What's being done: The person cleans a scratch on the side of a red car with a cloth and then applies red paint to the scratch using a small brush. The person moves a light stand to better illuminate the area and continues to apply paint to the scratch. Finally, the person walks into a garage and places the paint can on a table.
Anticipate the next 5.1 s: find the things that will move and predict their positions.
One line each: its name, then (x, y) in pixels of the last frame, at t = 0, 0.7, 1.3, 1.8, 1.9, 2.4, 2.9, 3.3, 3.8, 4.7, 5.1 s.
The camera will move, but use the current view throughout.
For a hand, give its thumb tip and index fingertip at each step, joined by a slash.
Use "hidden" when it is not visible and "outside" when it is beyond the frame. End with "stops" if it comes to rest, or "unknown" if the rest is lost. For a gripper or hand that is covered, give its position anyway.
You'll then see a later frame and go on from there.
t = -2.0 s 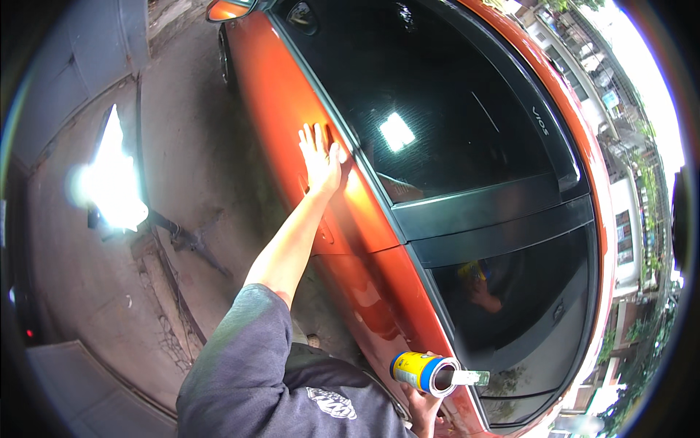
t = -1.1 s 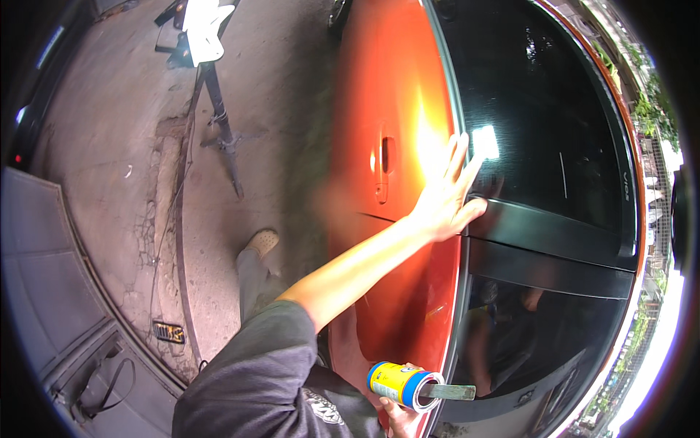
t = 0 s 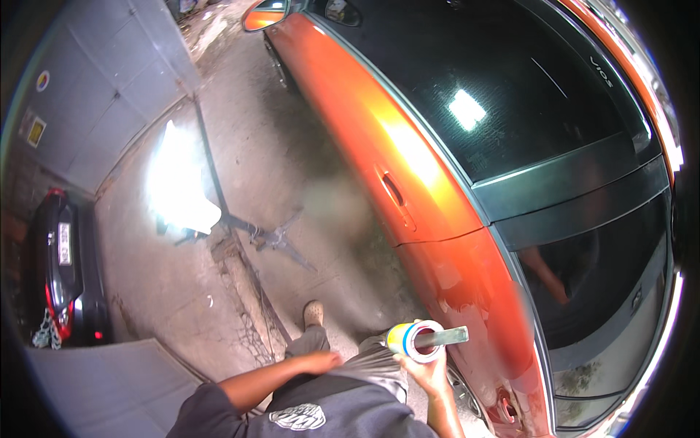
yellow and blue paint can: (415, 341) (366, 268) (365, 264) (362, 266) (362, 264) (367, 264) (367, 264) (366, 264) (360, 265) (400, 247) (402, 248)
metal stirring stick: (442, 337) (378, 266) (370, 253) (360, 255) (365, 259) (367, 268) (371, 266) (370, 264) (358, 269) (424, 242) (422, 240)
left hand: (345, 362)/(341, 364) (360, 283)/(363, 254) (363, 280)/(373, 261) (360, 281)/(366, 261) (362, 279)/(364, 258) (369, 278)/(366, 258) (369, 276)/(365, 256) (368, 276)/(364, 256) (365, 273)/(358, 255) (398, 261)/(398, 238) (399, 261)/(399, 238)
right hand: (393, 358)/(417, 327) (357, 281)/(370, 255) (361, 281)/(377, 263) (361, 283)/(374, 268) (364, 283)/(380, 268) (369, 272)/(372, 271) (371, 268)/(374, 267) (372, 267)/(374, 264) (361, 275)/(360, 273) (439, 239)/(442, 235) (439, 238)/(442, 233)

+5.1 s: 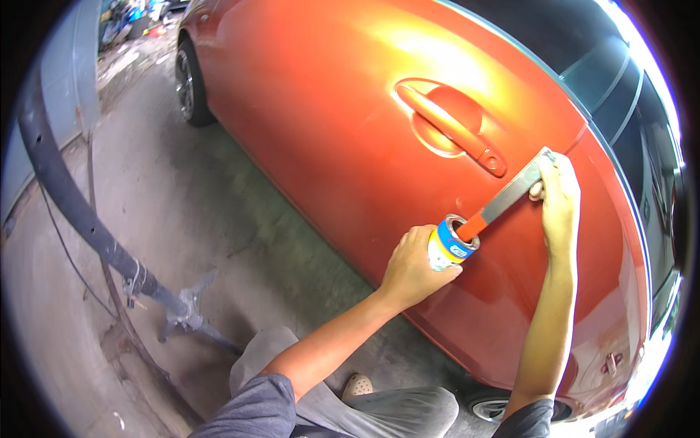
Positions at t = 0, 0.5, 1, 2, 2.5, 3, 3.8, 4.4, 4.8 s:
yellow and blue paint can: (451, 243) (440, 245) (440, 246) (449, 276) (368, 353) (361, 365) (363, 358) (380, 332) (414, 306)
metal stirring stick: (504, 197) (499, 193) (501, 194) (481, 249) (385, 343) (378, 358) (378, 351) (399, 319) (437, 295)
orange-red car front door: (383, 104) (383, 104) (383, 104) (383, 104) (380, 97) (368, 102) (387, 107) (395, 107) (395, 107)
left hand: (453, 269)/(438, 231) (447, 269)/(432, 238) (448, 270)/(433, 238) (452, 300)/(448, 258) (369, 370)/(367, 340) (361, 380)/(358, 351) (363, 374)/(361, 345) (383, 352)/(381, 318) (412, 327)/(415, 287)
right hand: (548, 162)/(539, 161) (535, 162)/(526, 159) (535, 162)/(526, 160) (505, 228)/(505, 223) (429, 127)/(438, 120) (406, 126)/(417, 125) (432, 117)/(445, 114) (448, 293)/(454, 280) (444, 295)/(445, 292)

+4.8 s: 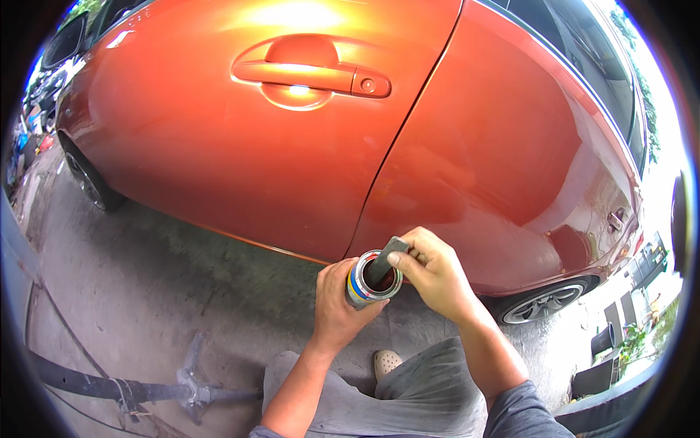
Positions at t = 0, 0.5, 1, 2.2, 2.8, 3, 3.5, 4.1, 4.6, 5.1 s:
yellow and blue paint can: (372, 280) (383, 253) (397, 191) (383, 190) (385, 190) (385, 189) (386, 191) (385, 194) (386, 195) (365, 246)
metal stirring stick: (385, 261) (408, 230) (440, 117) (418, 101) (419, 105) (420, 104) (420, 106) (420, 106) (421, 107) (381, 202)
left hand: (384, 300)/(360, 262) (393, 273)/(368, 235) (415, 218)/(381, 186) (399, 212)/(368, 185) (401, 214)/(370, 186) (401, 214)/(369, 185) (401, 216)/(371, 186) (402, 220)/(370, 188) (402, 220)/(371, 189) (387, 268)/(352, 235)
right hand: (392, 258)/(393, 252) (417, 222)/(419, 216) (466, 74)/(456, 79) (444, 44)/(434, 53) (448, 49)/(435, 53) (448, 49)/(434, 51) (443, 45)/(435, 59) (446, 46)/(436, 59) (446, 48)/(436, 59) (389, 180)/(387, 182)

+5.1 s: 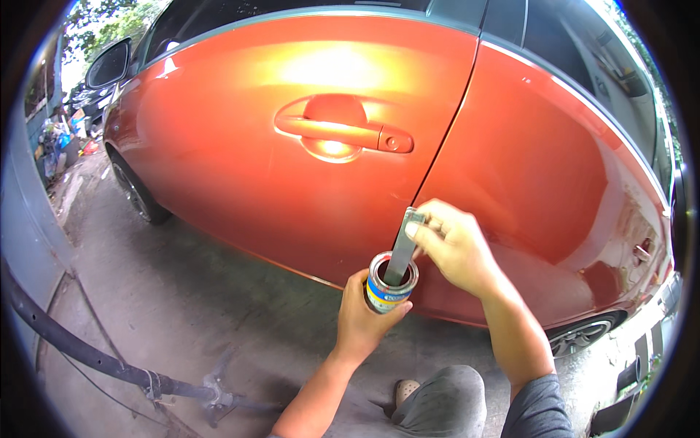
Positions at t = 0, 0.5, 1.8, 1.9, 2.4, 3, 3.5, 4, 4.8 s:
yellow and blue paint can: (389, 284) (365, 361) hidden hidden hidden hidden hidden hidden hidden
left hand: (408, 304)/(379, 273) (400, 367)/(363, 336) unknown
right hand: (411, 228)/(410, 230) (396, 305)/(394, 297) unknown

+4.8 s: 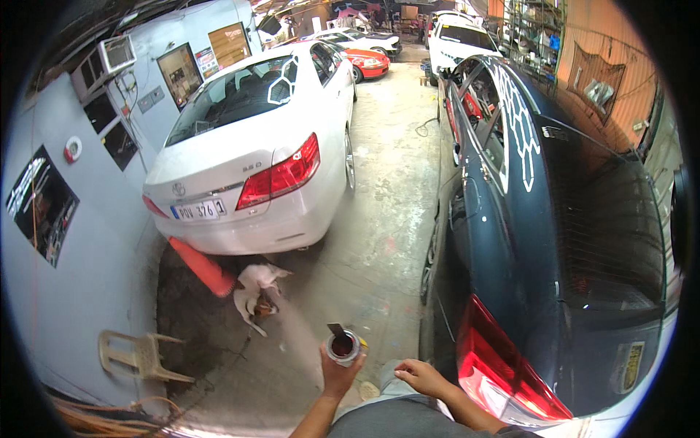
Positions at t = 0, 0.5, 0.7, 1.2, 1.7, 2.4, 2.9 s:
yellow and blue paint can: (345, 348) (362, 207) (363, 172) (367, 117) (377, 94) (384, 74) (397, 63)
metal stirring stick: (338, 334) (358, 196) (361, 163) (367, 112) (370, 84) (381, 71) (395, 62)
left hand: (367, 357)/(342, 341) (374, 219)/(355, 197) (375, 182)/(359, 167) (374, 121)/(366, 115) (380, 96)/(375, 92) (388, 76)/(383, 73) (401, 65)/(396, 63)
right hand: (396, 374)/(397, 370) (403, 227)/(405, 230) (401, 177)/(404, 179) (423, 230)/(425, 233) (416, 93)/(416, 95) (426, 115)/(427, 118) (430, 108)/(431, 111)

